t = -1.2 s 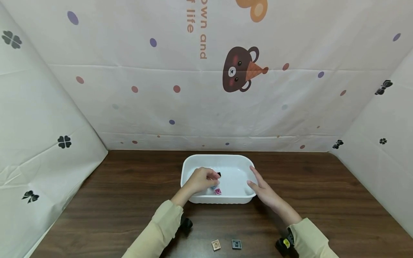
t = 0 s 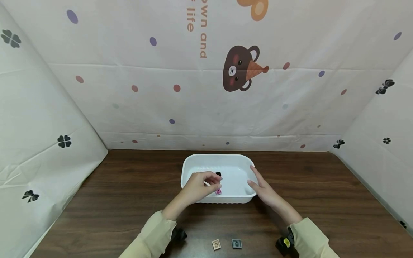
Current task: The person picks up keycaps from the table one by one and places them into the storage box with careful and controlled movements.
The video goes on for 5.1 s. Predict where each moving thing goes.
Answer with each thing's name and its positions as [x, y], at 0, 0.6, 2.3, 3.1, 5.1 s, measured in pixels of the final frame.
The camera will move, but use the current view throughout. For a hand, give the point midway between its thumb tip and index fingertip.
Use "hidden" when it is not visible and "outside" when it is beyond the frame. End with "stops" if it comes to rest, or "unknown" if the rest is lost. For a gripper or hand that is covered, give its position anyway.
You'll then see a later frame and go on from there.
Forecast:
beige keycap: [216, 244] [216, 244] [216, 244] [216, 245] [222, 219]
left hand: [223, 185] [221, 197] [222, 238] [220, 250] [227, 224]

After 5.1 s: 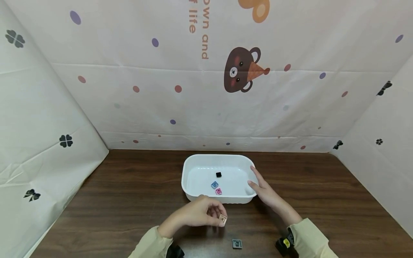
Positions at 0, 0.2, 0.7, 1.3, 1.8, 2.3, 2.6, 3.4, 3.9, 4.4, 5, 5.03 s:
beige keycap: [223, 219] [223, 215] [223, 201] [223, 186] [221, 182] [221, 179] [222, 178] [225, 177] [226, 189] stops
left hand: [227, 225] [227, 220] [227, 206] [226, 190] [224, 185] [225, 181] [226, 179] stops

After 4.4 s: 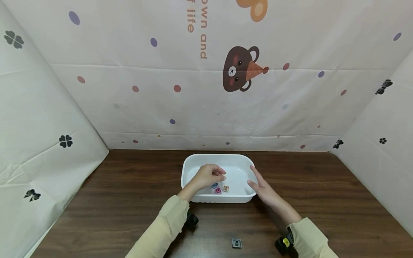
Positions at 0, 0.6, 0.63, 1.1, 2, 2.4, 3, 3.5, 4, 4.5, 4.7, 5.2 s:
left hand: [227, 178] [226, 177] [227, 177] [230, 181] [238, 202] [240, 213] [245, 224] [246, 230] [246, 241] [244, 247] [242, 248] [240, 250]

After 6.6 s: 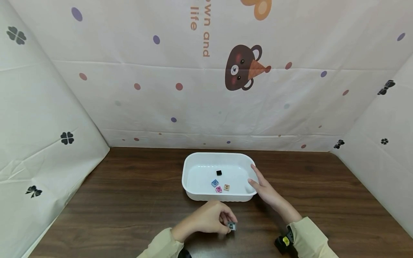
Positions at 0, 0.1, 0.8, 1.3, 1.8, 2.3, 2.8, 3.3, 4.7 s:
gray keycap: [232, 226] [232, 223] [227, 195] [220, 180] [215, 173] [210, 169] [210, 169] [210, 171] [211, 178]
left hand: [234, 230] [234, 227] [230, 199] [223, 183] [218, 174] [213, 171] stops

